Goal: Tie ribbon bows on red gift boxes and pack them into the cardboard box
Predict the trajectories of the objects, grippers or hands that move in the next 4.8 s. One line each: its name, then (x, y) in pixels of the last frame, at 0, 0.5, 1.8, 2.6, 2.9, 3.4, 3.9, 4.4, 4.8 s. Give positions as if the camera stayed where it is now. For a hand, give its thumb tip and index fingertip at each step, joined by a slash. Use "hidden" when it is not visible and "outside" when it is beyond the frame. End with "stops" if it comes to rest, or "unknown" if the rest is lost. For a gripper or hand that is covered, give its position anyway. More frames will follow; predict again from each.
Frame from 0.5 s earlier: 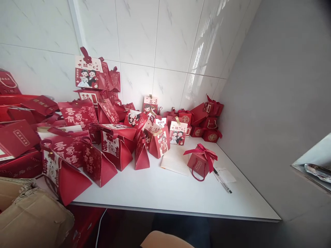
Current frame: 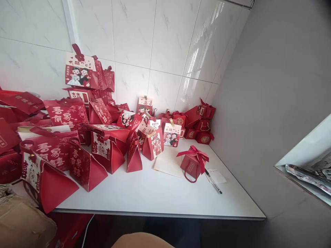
red gift box with ribbon bow: (193, 163) (193, 163) (172, 155) stops

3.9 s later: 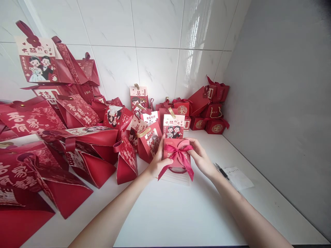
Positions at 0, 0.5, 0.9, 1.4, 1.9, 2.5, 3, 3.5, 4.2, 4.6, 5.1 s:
left hand: (173, 159)/(163, 135) (174, 160)/(163, 135) (179, 164)/(163, 135) (179, 165)/(163, 135) (178, 164)/(162, 135) (170, 149)/(163, 134) (166, 145)/(163, 151) (163, 146)/(162, 153) stops
right hand: (187, 146)/(184, 141) (187, 145)/(184, 141) (187, 145)/(184, 141) (188, 146)/(184, 141) (195, 144)/(189, 144) (188, 147)/(191, 155) stops

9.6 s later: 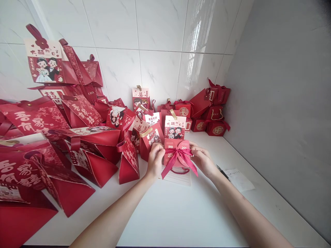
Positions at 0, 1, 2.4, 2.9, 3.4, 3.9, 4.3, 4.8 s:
right hand: (191, 152)/(196, 159) (189, 149)/(192, 157) (189, 150)/(192, 156) (190, 147)/(190, 152) (189, 150)/(192, 155) (189, 151)/(193, 156) (187, 151)/(192, 155) (183, 161)/(188, 139)

